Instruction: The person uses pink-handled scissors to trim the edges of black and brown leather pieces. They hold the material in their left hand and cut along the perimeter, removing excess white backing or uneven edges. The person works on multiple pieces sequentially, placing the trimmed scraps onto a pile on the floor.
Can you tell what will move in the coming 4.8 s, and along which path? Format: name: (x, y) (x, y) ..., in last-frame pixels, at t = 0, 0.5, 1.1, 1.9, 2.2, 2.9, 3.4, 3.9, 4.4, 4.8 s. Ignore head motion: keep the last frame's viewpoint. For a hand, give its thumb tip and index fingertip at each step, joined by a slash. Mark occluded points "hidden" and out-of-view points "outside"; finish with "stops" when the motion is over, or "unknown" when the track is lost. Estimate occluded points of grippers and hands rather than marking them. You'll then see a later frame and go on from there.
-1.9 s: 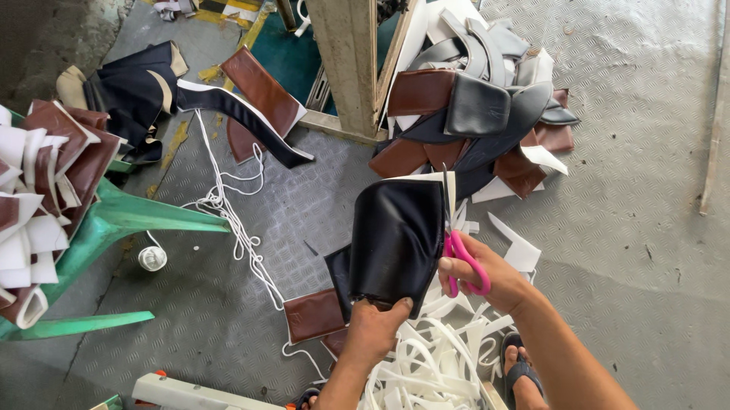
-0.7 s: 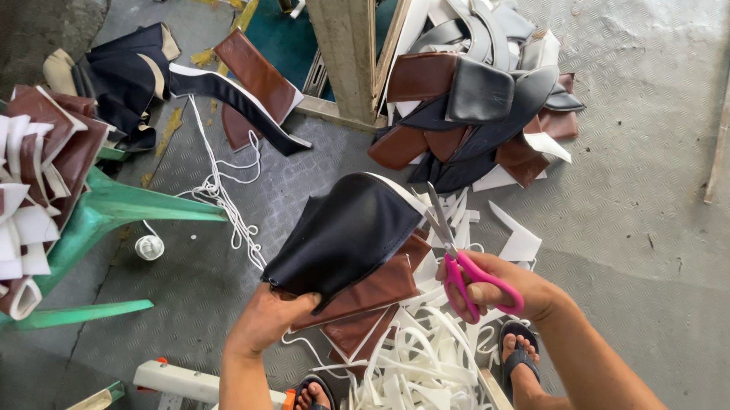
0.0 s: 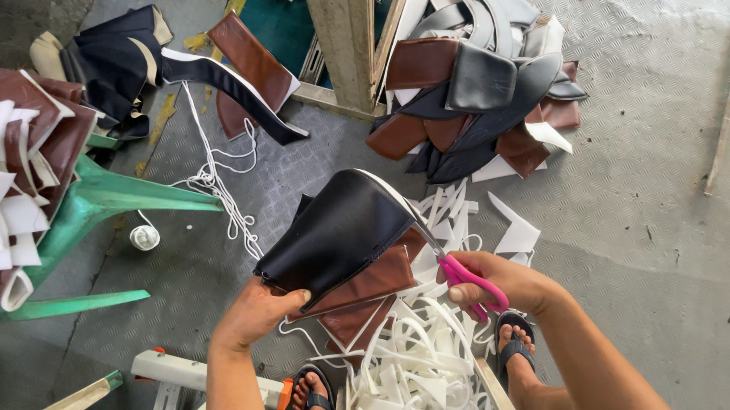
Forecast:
pink-handled scissors: (445, 260) (443, 261) (439, 258) (403, 275) (401, 279) (401, 291) (398, 297) (393, 282) (393, 285) (402, 275)
long black leather piece with white backing: (340, 233) (342, 240) (342, 239) (339, 244) (335, 240) (308, 264) (321, 277) (319, 266) (315, 267) (327, 270)
left hand: (306, 294)/(304, 285) (308, 299)/(308, 278) (305, 298)/(305, 280) (385, 263)/(398, 267) (341, 253)/(367, 254) (356, 252)/(345, 238) (358, 264)/(363, 257) (358, 255)/(358, 244) (355, 254)/(356, 245) (373, 264)/(380, 261)
right hand: (450, 292)/(444, 287) (449, 294)/(445, 288) (443, 291)/(436, 284) (389, 303)/(388, 296) (389, 311)/(391, 301) (392, 330)/(402, 313) (383, 323)/(391, 316) (385, 312)/(387, 309) (384, 314)/(391, 317) (393, 300)/(393, 301)

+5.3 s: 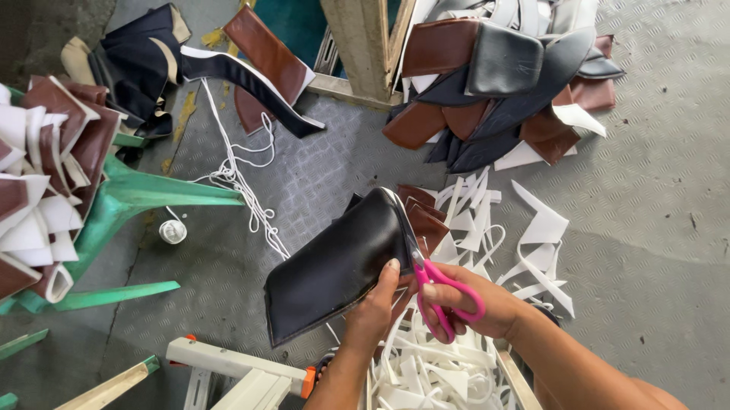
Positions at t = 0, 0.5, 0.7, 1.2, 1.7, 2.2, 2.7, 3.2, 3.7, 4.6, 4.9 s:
pink-handled scissors: (421, 266) (428, 263) (436, 259) (436, 259) (398, 270) (392, 214) (431, 306) (428, 309) (426, 304) (420, 289) (420, 288)
long black leather piece with white backing: (340, 264) (349, 261) (354, 264) (355, 264) (343, 255) (312, 179) (372, 233) (347, 229) (348, 237) (355, 244) (355, 248)
left hand: (392, 263)/(399, 258) (399, 264)/(401, 253) (406, 272)/(406, 257) (409, 273)/(409, 258) (356, 304)/(319, 276) (274, 249)/(278, 184) (408, 312)/(406, 283) (412, 324)/(402, 288) (417, 327)/(411, 296) (418, 337)/(416, 304) (418, 338)/(416, 305)
right hand: (422, 285)/(412, 295) (426, 285)/(428, 296) (434, 274)/(432, 290) (430, 279)/(434, 288) (390, 300)/(387, 296) (376, 252)/(371, 228) (414, 307)/(416, 308) (416, 313)/(423, 321) (410, 306)/(416, 315) (405, 292)/(410, 299) (403, 293)/(411, 301)

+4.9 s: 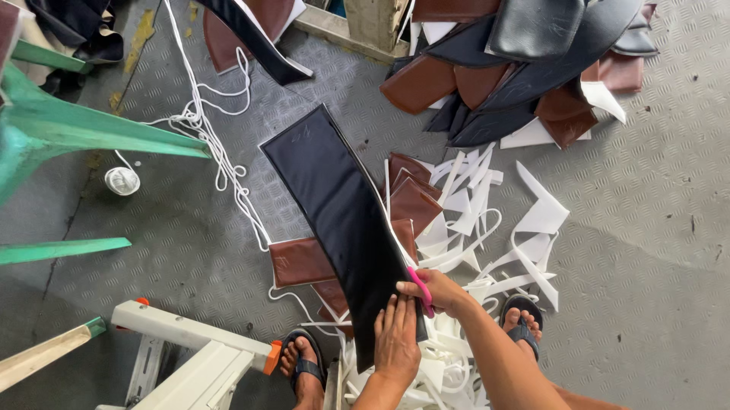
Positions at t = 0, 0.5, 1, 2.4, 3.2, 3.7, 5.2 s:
pink-handled scissors: (415, 278) (414, 270) (417, 265) (407, 250) (403, 241) (400, 237) (399, 223)
long black leather piece with white backing: (346, 225) (353, 230) (357, 233) (365, 256) (371, 263) (372, 268) (374, 271)
left hand: (408, 331)/(409, 296) (413, 339)/(414, 302) (416, 345)/(419, 308) (415, 379)/(423, 336) (433, 377)/(433, 361) (437, 389)/(435, 376) (395, 379)/(400, 345)
right hand: (396, 283)/(403, 290) (397, 277)/(400, 278) (398, 270)/(403, 273) (391, 254)/(397, 262) (385, 244)/(390, 251) (384, 240)/(386, 245) (382, 224)/(387, 233)

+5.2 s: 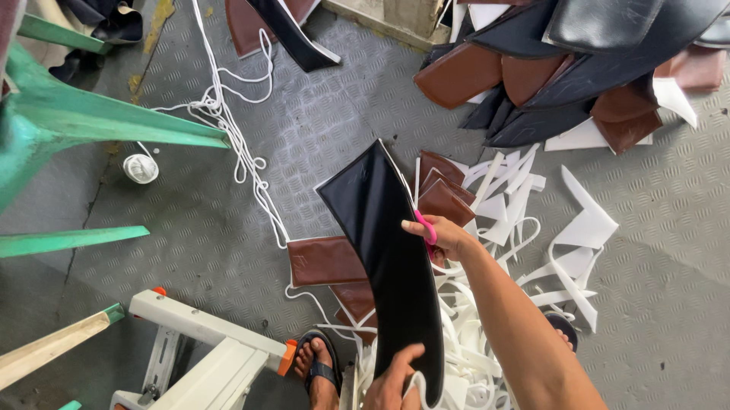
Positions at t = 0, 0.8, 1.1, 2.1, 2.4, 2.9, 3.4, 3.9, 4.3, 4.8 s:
pink-handled scissors: (421, 220) (417, 220) (416, 215) (409, 214) (409, 213) (411, 210) (439, 199) (468, 229) (410, 316) (422, 366)
long black leather piece with white backing: (394, 270) (395, 273) (397, 277) (407, 294) (409, 295) (414, 303) (418, 295) (346, 233) (360, 201) (268, 160)
left hand: (411, 385)/(417, 349) (427, 396)/(422, 357) (423, 390)/(428, 370) outside/(438, 398) outside/(437, 400) outside/(430, 409) (424, 405)/(415, 397) (303, 344)/(252, 321) (313, 237)/(331, 216) (305, 231)/(305, 218)
right hand: (404, 221)/(408, 230) (400, 224)/(409, 231) (400, 222)/(406, 227) (395, 225)/(402, 226) (394, 226)/(402, 224) (394, 224)/(409, 222) (420, 222)/(436, 211) (444, 206)/(453, 185) (375, 294)/(395, 263) outside/(396, 362)

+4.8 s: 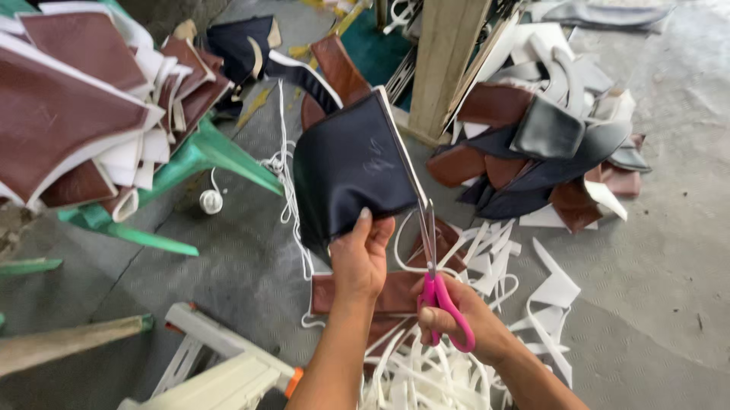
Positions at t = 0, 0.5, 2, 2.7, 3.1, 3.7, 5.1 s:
pink-handled scissors: (433, 280) (421, 269) (435, 255) (456, 244) (470, 238) (493, 235) (516, 216)
long black leather piece with white backing: (356, 171) (357, 171) (395, 185) (416, 193) (427, 203) (448, 218) (423, 147)
left hand: (367, 212)/(367, 207) (356, 213)/(359, 209) (404, 231)/(402, 224) (424, 243)/(421, 230) (432, 255)/(427, 239) (451, 269)/(453, 259) (354, 188)/(368, 158)
right hand: (422, 312)/(415, 294) (412, 297)/(405, 288) (420, 268)/(413, 269) (440, 254)/(432, 252) (455, 245)/(441, 240) (472, 242)/(467, 244) (533, 210)/(494, 215)

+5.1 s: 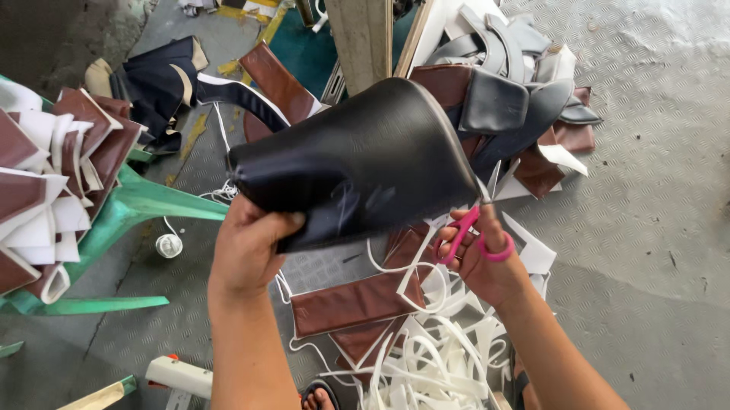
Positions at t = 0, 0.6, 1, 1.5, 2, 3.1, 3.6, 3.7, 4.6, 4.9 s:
pink-handled scissors: (477, 214) (424, 276) (428, 281) (390, 310) (389, 291) (395, 286) (397, 285) (397, 284) (408, 280) (406, 278)
long black leather piece with white backing: (359, 165) (380, 223) (369, 229) (307, 242) (307, 249) (323, 254) (323, 252) (323, 251) (340, 253) (343, 255)
left hand: (293, 224)/(301, 189) (343, 309)/(363, 300) (375, 284)/(375, 280) (342, 251)/(336, 240) (348, 249)/(344, 240) (363, 261)/(358, 255) (361, 260)/(357, 255) (362, 261)/(359, 256) (378, 272)/(380, 266) (374, 273)/(373, 265)
right hand: (493, 205)/(456, 216) (405, 279)/(409, 274) (415, 274)/(416, 282) (388, 342)/(389, 345) (383, 318)/(385, 318) (391, 302)/(388, 311) (396, 301)/(393, 315) (394, 303)/(393, 317) (403, 279)/(388, 301) (392, 287)/(390, 304)

